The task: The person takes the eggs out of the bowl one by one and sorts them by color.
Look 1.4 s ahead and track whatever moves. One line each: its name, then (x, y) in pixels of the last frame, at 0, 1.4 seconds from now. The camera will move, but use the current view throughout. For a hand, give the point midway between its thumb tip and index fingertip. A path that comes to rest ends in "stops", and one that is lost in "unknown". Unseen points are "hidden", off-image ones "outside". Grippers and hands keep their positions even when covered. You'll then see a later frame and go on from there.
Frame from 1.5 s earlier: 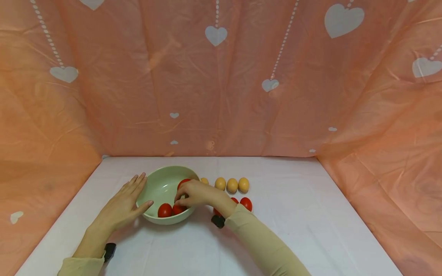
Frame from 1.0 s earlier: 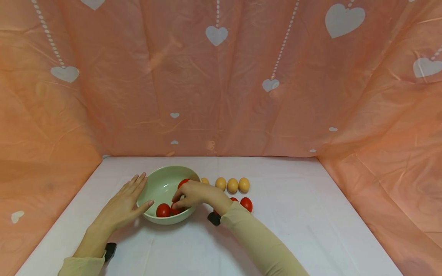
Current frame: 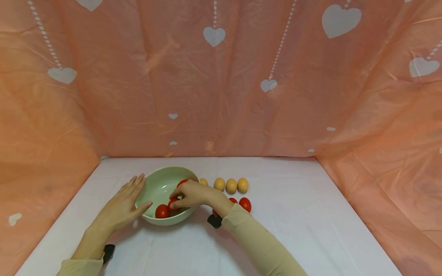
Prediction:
red egg: (174, 205) (205, 180)
right hand: (167, 204) (201, 183)

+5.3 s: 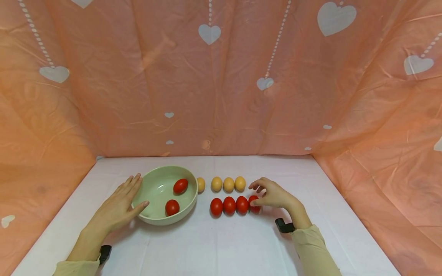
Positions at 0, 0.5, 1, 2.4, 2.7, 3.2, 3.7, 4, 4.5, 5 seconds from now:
red egg: (172, 207) (172, 207) (172, 207) (171, 208) (171, 208) (169, 208) (168, 208) (168, 205) (171, 198) (180, 188)
right hand: (248, 197) (239, 184) (220, 183) (167, 199) (163, 206) (161, 209) (161, 209) (161, 206) (165, 198) (176, 188)

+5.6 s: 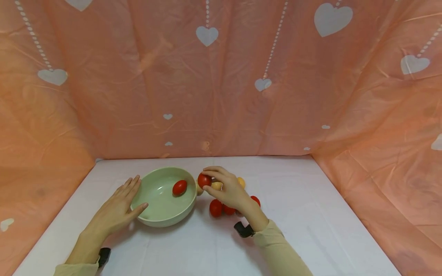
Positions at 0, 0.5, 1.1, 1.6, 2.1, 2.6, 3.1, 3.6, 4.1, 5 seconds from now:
red egg: (204, 180) (224, 179) (242, 186) (260, 190) (268, 198) (268, 204) stops
right hand: (200, 181) (219, 181) (238, 187) (255, 190) (263, 198) (262, 205) (261, 206) (261, 206) (258, 198) (229, 182)

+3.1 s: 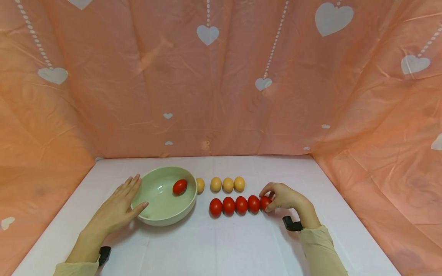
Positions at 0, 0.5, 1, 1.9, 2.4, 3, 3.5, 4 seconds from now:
right hand: (261, 205) (261, 205) (258, 197) (230, 181) (209, 179) (182, 181) (172, 182) (168, 186)

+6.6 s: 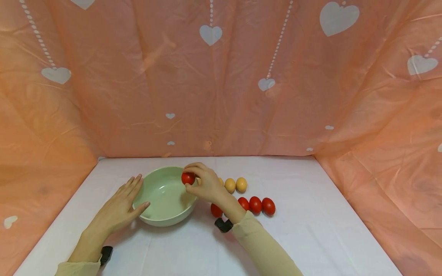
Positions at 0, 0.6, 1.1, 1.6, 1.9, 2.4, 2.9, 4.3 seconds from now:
red egg: (188, 178) (208, 176) (226, 177) (241, 180) (251, 182) (265, 185) (276, 190) (281, 205)
right hand: (183, 179) (203, 177) (221, 179) (237, 182) (246, 184) (260, 188) (271, 192) (275, 203)

